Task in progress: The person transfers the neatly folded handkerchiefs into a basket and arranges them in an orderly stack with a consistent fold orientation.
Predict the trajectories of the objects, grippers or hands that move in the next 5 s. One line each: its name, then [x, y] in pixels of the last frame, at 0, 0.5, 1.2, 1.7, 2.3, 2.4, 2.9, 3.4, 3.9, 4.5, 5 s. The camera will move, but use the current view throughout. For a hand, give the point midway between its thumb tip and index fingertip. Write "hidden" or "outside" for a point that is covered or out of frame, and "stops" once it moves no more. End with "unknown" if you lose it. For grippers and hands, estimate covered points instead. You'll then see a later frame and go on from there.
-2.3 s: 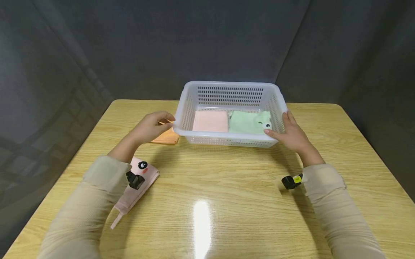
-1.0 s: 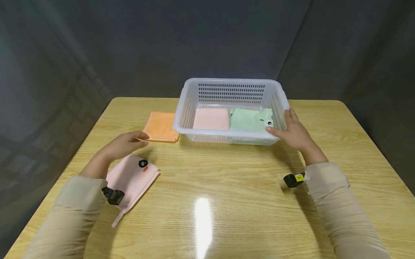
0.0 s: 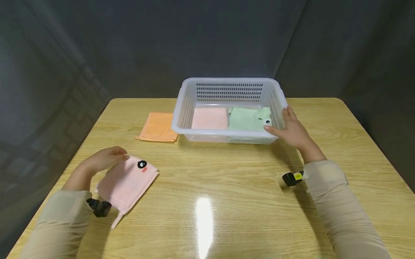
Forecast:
pink handkerchief with cartoon eye: [128, 183] [126, 183] [126, 184] [126, 182] [130, 177] [131, 176] [134, 171] [138, 164] [145, 157] [148, 154] [150, 149]
left hand: [127, 154] [122, 164] [114, 173] [114, 172] [123, 160] [126, 157] [131, 151] [137, 145] [141, 141] [145, 137] [147, 132]

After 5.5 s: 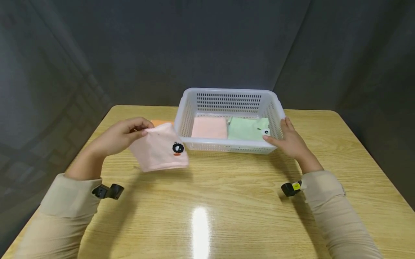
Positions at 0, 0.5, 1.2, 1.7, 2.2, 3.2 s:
pink handkerchief with cartoon eye: [160, 148] [160, 145] [165, 132] [169, 126] [173, 122] [182, 114]
left hand: [151, 132] [153, 127] [154, 114] [159, 107] [161, 103] [170, 95]

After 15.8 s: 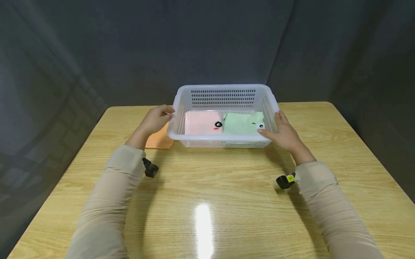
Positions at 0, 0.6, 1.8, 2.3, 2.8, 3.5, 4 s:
left hand: [174, 113] [166, 116] [155, 126] [150, 128] [143, 131] [142, 138] [143, 138]

